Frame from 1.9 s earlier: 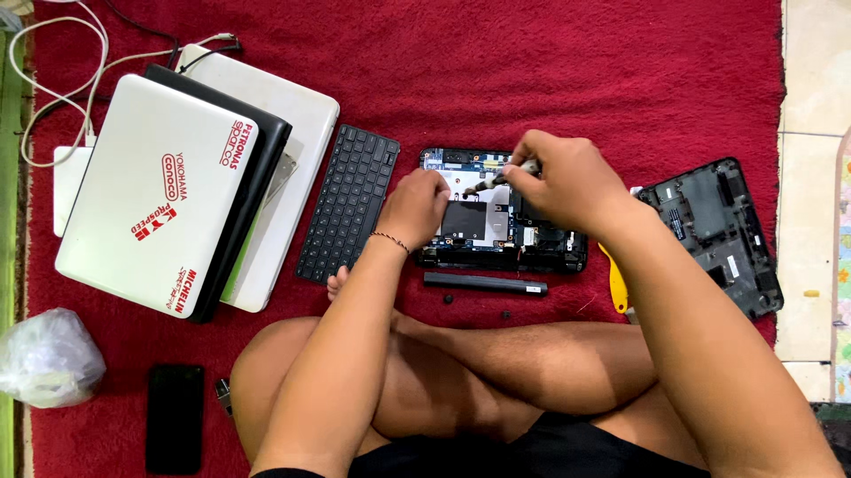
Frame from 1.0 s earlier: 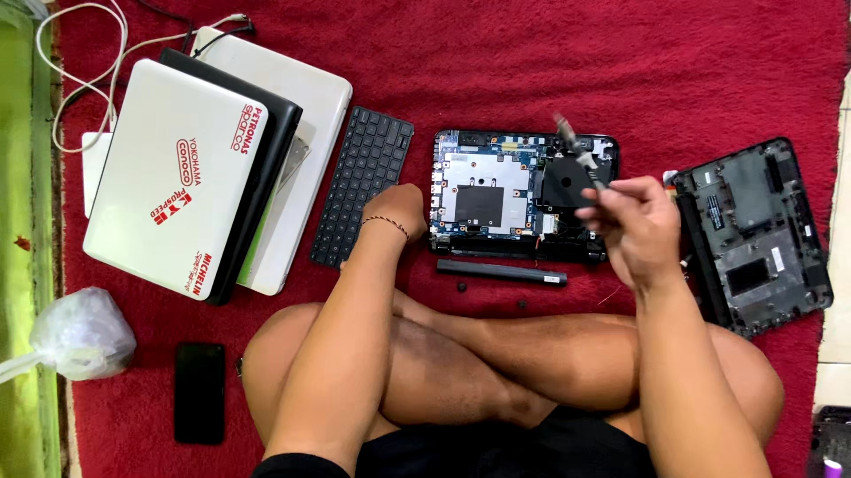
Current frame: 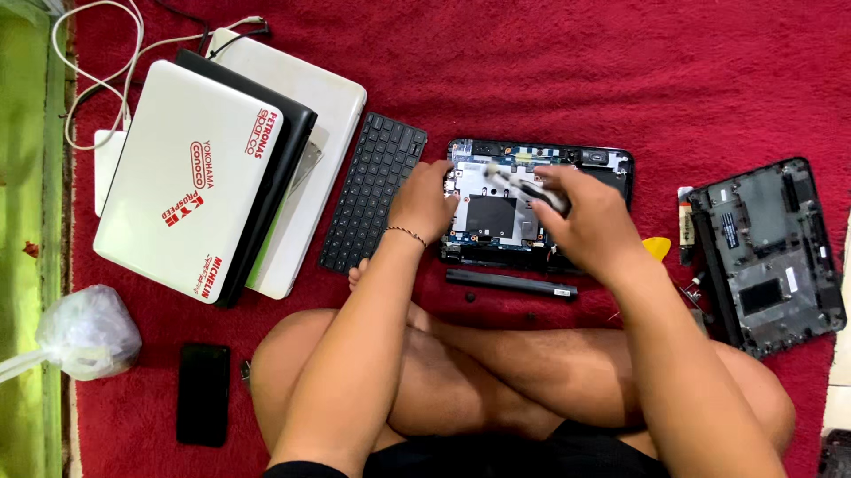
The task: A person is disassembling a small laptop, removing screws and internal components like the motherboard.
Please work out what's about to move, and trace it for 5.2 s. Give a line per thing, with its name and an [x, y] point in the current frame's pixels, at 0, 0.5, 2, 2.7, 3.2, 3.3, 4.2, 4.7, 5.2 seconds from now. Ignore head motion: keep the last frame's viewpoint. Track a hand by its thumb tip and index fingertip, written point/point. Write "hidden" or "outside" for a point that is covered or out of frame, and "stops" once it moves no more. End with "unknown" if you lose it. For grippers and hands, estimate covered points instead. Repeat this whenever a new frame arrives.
black and silver screwdriver: [529, 190] [487, 157] [483, 153] [482, 158] [485, 156] [484, 157] [461, 165] stops
left hand: [453, 198]/[449, 168] [446, 196]/[454, 167] [411, 181]/[411, 184] [428, 230]/[427, 224] [437, 205]/[439, 201] [438, 192]/[445, 176] [437, 189]/[454, 171] [432, 181]/[445, 160] [439, 184]/[445, 171]
right hand: [542, 206]/[539, 174] [491, 156]/[500, 145] [486, 150]/[494, 141] [487, 152]/[499, 144] [487, 151]/[499, 144] [486, 153]/[497, 144] [470, 159]/[493, 160] [465, 156]/[460, 138] [467, 155]/[451, 128]

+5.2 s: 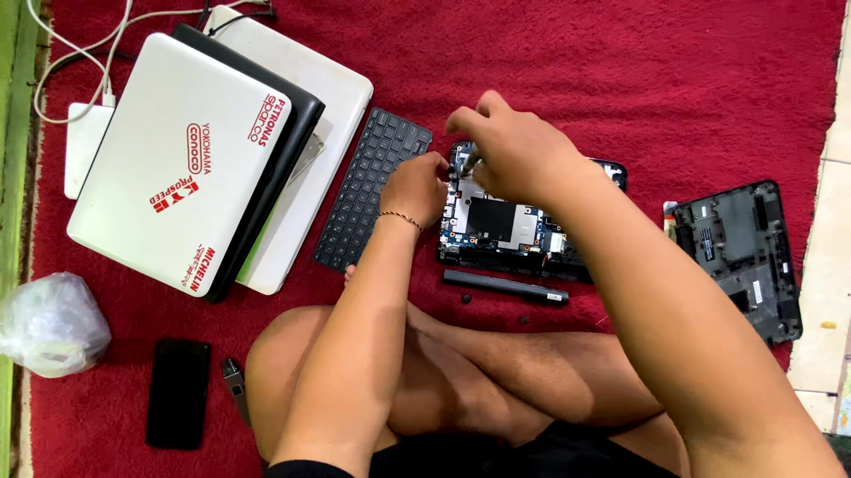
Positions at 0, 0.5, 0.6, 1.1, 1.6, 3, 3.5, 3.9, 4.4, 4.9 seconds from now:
black and silver screwdriver: [471, 159] [472, 160] [473, 158] [485, 157] [568, 170] [572, 177] [557, 179] [564, 171] stops
left hand: [441, 184]/[446, 171] [443, 185]/[451, 171] [443, 185]/[451, 172] [450, 183]/[458, 172] [421, 224]/[412, 222] [473, 229]/[488, 200] [472, 229]/[487, 200] [479, 229]/[488, 200] [481, 227]/[488, 196] [482, 222]/[489, 189]
right hand: [479, 156]/[464, 128] [479, 161]/[477, 131] [479, 172]/[474, 129] [491, 154]/[505, 148] [584, 173]/[586, 164] [576, 178]/[588, 170] [572, 184]/[565, 167] [563, 181]/[562, 137] [576, 183]/[565, 132] [578, 182]/[567, 133]

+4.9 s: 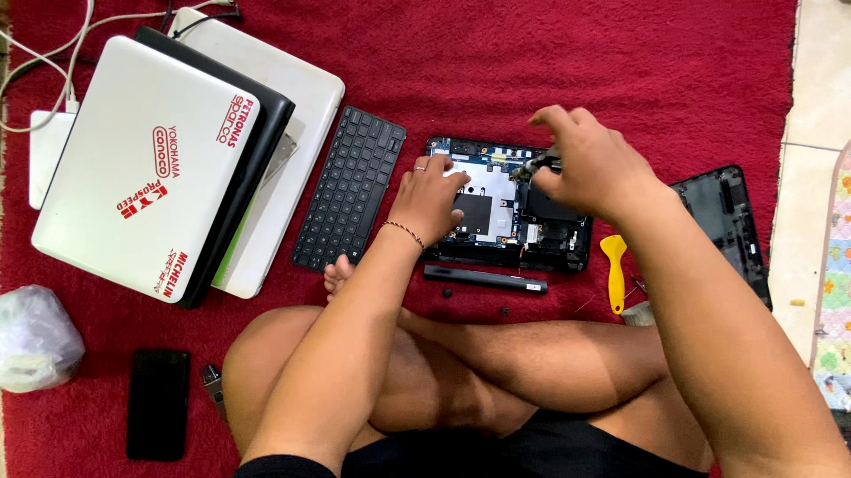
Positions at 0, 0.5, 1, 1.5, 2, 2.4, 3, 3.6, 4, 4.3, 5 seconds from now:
black and silver screwdriver: [539, 162] [556, 162] [558, 184] [562, 203] [494, 299] [531, 287] [524, 309] stops
metal heat shield plate with black underside: [480, 203] [480, 203] [480, 203] [480, 203] [480, 203] [480, 203] [480, 203] [478, 198] [489, 189] [517, 165] [511, 174]
left hand: [459, 216]/[465, 183] [464, 203]/[468, 178] [472, 189]/[480, 190] [408, 202]/[412, 213] [402, 234]/[388, 221] [420, 205]/[419, 192] [438, 205]/[428, 166] [445, 211]/[434, 159] [443, 175]/[448, 154] [462, 163]/[465, 157] [459, 182]/[460, 156]
right hand: [548, 172]/[535, 124] [563, 170]/[569, 158] [577, 183]/[578, 174] [577, 203]/[587, 203] [513, 306]/[506, 290] [538, 301]/[538, 288] [547, 267]/[547, 253] [512, 226]/[522, 217] [521, 216]/[525, 210] [557, 182]/[555, 173] [552, 184]/[572, 169]

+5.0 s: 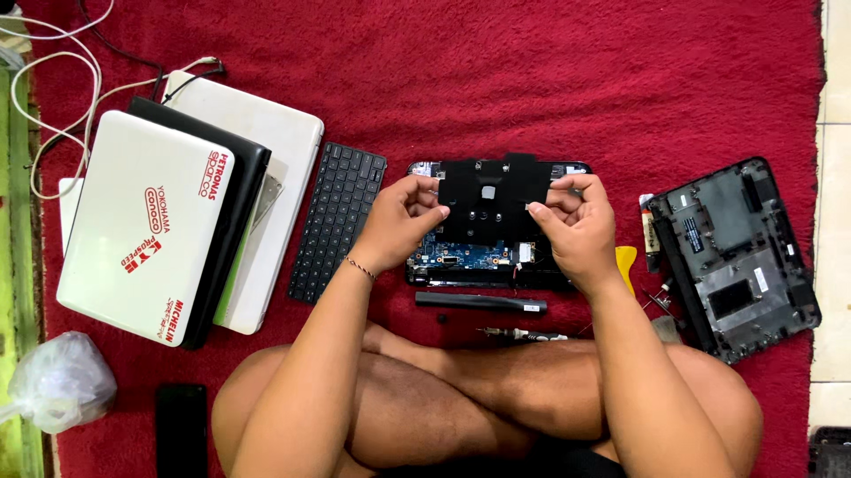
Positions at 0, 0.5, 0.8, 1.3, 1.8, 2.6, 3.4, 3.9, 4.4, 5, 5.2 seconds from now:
metal heat shield plate with black underside: [491, 199] [491, 197] [590, 216] [772, 283] [747, 285] stops
black square drive bay cover: [551, 209] [551, 209] [551, 209] [551, 209] [551, 209] [551, 209] [551, 209] [547, 209] [719, 225] [727, 278] [737, 282]
left hand: [441, 210]/[441, 183] [453, 207]/[449, 187] [526, 229]/[526, 184] [726, 265]/[742, 241] [691, 278]/[699, 258] [420, 237]/[405, 201] [517, 272]/[516, 227] [531, 260]/[527, 218] [666, 285]/[687, 230] [694, 312]/[711, 266] [668, 300]/[689, 266]
right hand: [539, 203]/[560, 186] [540, 202]/[552, 184] [645, 231]/[659, 210] [788, 315]/[787, 321] [758, 315]/[751, 324] [578, 245]/[582, 216] [567, 216]/[581, 206] [575, 211]/[587, 204] [749, 238]/[755, 230] [738, 303]/[735, 307] [760, 289]/[756, 294]

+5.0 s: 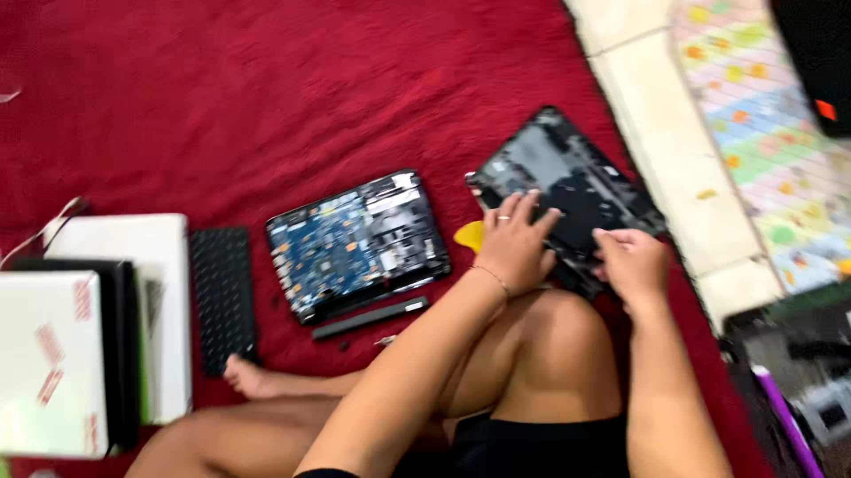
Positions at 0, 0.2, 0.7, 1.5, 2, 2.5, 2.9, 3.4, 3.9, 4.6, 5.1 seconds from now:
left hand: [547, 259]/[547, 214] [501, 262]/[503, 226] [303, 298]/[302, 283] [326, 300]/[327, 298] [326, 298]/[327, 297] [329, 298]/[332, 297] [324, 298]/[330, 300] [329, 305]/[330, 305] [327, 304]/[329, 303] [328, 303]/[328, 305] [322, 310]/[322, 306]
right hand: [596, 234]/[601, 238] [588, 218]/[592, 224] [373, 294]/[363, 277] [335, 299]/[338, 296] [340, 296]/[345, 294] [331, 299]/[336, 298] [340, 297]/[339, 293] [332, 317]/[330, 306] [344, 305]/[343, 298] [345, 301]/[346, 295] [340, 303]/[338, 299]

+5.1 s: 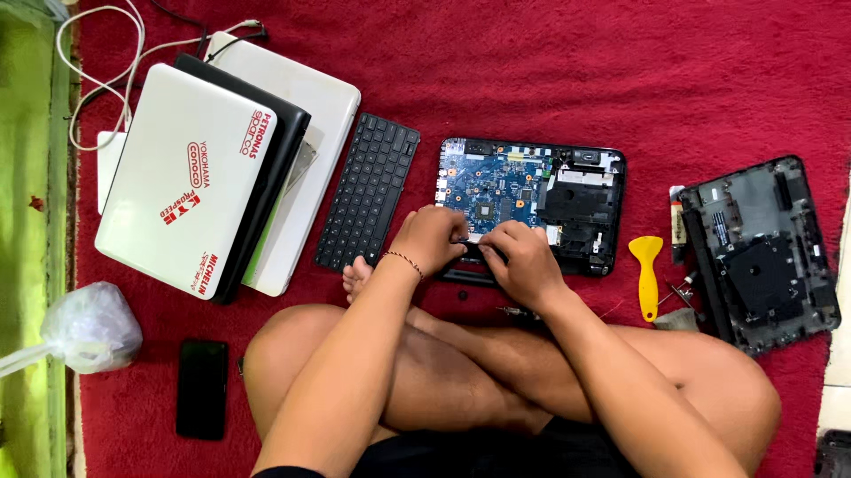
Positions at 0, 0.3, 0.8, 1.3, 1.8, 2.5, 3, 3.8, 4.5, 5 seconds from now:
black and silver screwdriver: [520, 313] [520, 313] [520, 313] [520, 313] [525, 315] [530, 317] [572, 257] [596, 258] [634, 200] [648, 215]
left hand: [460, 247]/[461, 244] [465, 247]/[470, 242] [446, 240]/[450, 239] [427, 208]/[432, 199] [429, 211]/[434, 183] [438, 219]/[437, 183] [498, 241]/[500, 217] [513, 286]/[517, 249] [550, 255]/[546, 245] [536, 256]/[538, 231]
right hand: [483, 250]/[483, 245] [486, 240]/[482, 236] [483, 248]/[485, 236] [487, 250]/[488, 241] [493, 291]/[495, 275] [536, 317]/[546, 316] [541, 277]/[541, 271] [555, 277]/[561, 267] [612, 242]/[604, 198] [623, 237]/[630, 232]

